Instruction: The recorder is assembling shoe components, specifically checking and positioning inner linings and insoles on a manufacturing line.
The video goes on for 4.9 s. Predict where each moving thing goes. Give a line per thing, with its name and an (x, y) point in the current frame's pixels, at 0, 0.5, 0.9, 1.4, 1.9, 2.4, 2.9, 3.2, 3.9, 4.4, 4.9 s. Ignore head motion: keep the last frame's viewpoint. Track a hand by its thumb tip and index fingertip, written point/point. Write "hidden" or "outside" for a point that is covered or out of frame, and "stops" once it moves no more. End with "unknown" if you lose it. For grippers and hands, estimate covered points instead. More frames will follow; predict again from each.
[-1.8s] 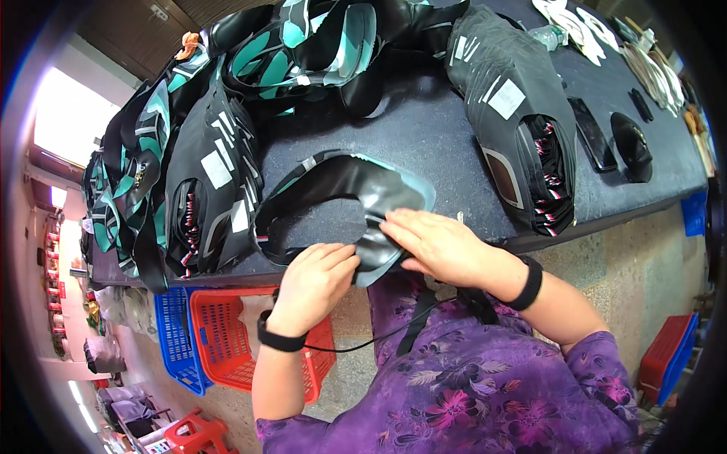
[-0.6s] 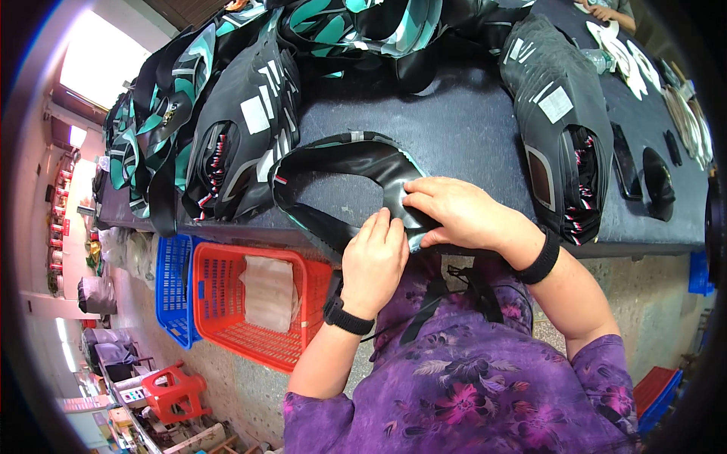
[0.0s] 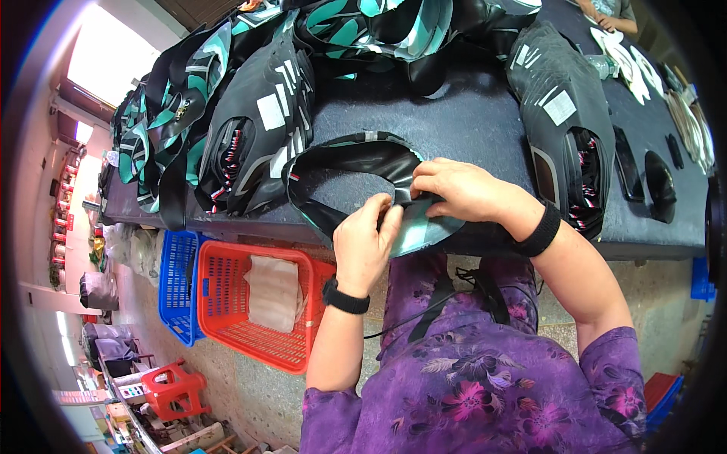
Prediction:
black leather shoe upper with gold buckle: (392, 179) (396, 175) (398, 178) (404, 184) (399, 183) (398, 189) (421, 175) (426, 177) (425, 168) (439, 189) (451, 200)
left hand: (395, 209)/(387, 198) (382, 237)/(397, 198) (389, 239)/(407, 208) (393, 243)/(416, 213) (377, 252)/(398, 221) (360, 262)/(371, 237) (375, 258)/(384, 231) (365, 245)/(373, 217) (423, 240)/(435, 210) (375, 223)/(384, 216) (410, 275)/(415, 254)
right hand: (432, 216)/(418, 194) (435, 196)/(417, 188) (450, 209)/(424, 203) (498, 219)/(480, 197) (436, 265)/(422, 226) (419, 252)/(391, 230) (447, 232)/(426, 209) (412, 248)/(387, 224) (465, 236)/(455, 222) (472, 228)/(465, 200) (463, 239)/(452, 197)

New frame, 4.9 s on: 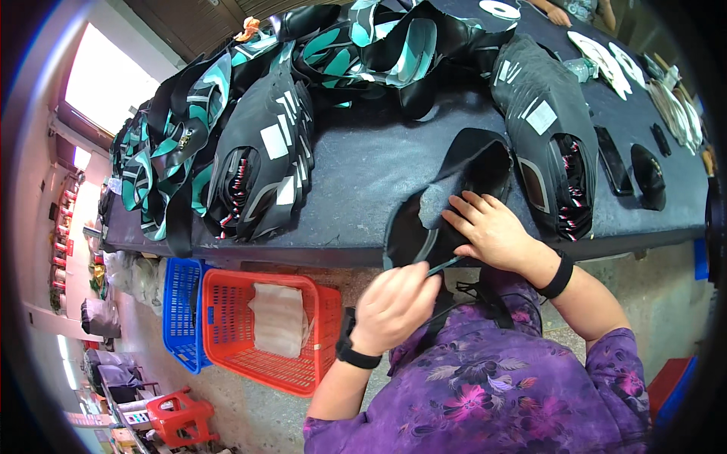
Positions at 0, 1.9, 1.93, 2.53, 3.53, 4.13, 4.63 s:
black leather shoe upper with gold buckle: (445, 216) (436, 163) (445, 162) (522, 219) (550, 184) (546, 205) (537, 205)
left hand: (413, 289)/(416, 267) (387, 236)/(405, 215) (382, 234)/(398, 212) (458, 255)/(450, 231) (511, 162)/(515, 159) (535, 199)/(528, 187) (529, 215)/(523, 182)
right hand: (460, 252)/(446, 214) (432, 233)/(435, 216) (432, 226)/(438, 212) (512, 257)/(512, 234) (582, 200)/(568, 171) (572, 220)/(557, 193) (556, 213)/(542, 192)

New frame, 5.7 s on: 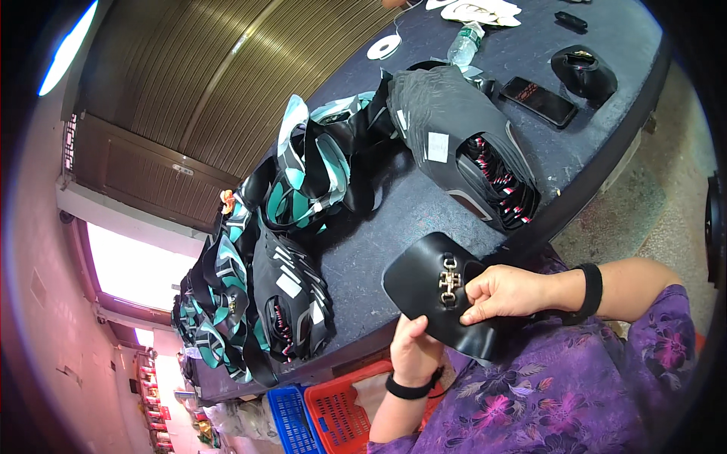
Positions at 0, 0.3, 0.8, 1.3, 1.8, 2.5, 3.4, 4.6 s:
black leather shoe upper with gold buckle: (450, 289) (448, 294) (425, 279) (401, 267) (400, 278) (415, 270) (409, 222) (433, 238)
left hand: (421, 318)/(429, 284) (394, 286)/(417, 272) (346, 261)/(389, 247) (362, 281)/(368, 261) (339, 295)/(347, 278) (342, 285)/(355, 269) (349, 252)/(373, 218) (386, 274)/(413, 257)
right hand: (462, 326)/(481, 320) (461, 329)/(480, 320) (430, 295)/(441, 299) (430, 321)/(429, 313) (441, 269)/(426, 233) (449, 255)/(436, 244) (462, 188)/(450, 186) (477, 229)/(465, 224)

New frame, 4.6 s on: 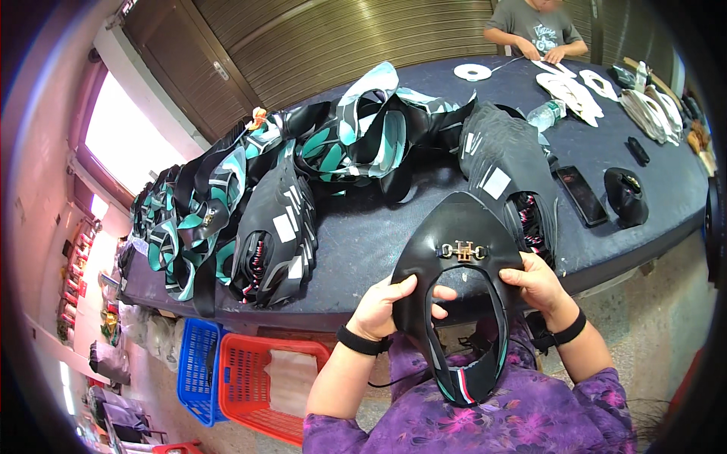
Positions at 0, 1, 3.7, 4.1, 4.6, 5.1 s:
black leather shoe upper with gold buckle: (461, 261) (434, 274) (440, 271) (441, 272) (436, 266) (433, 260)
left hand: (407, 272)/(433, 268) (410, 311)/(415, 281) (442, 320)/(432, 271) (438, 310)/(433, 271) (437, 309)/(422, 250) (422, 292)/(416, 260)
right hand: (501, 273)/(490, 263) (472, 290)/(462, 274) (455, 307)/(451, 278) (453, 288)/(452, 280) (440, 258)/(441, 253) (441, 250)/(444, 246)

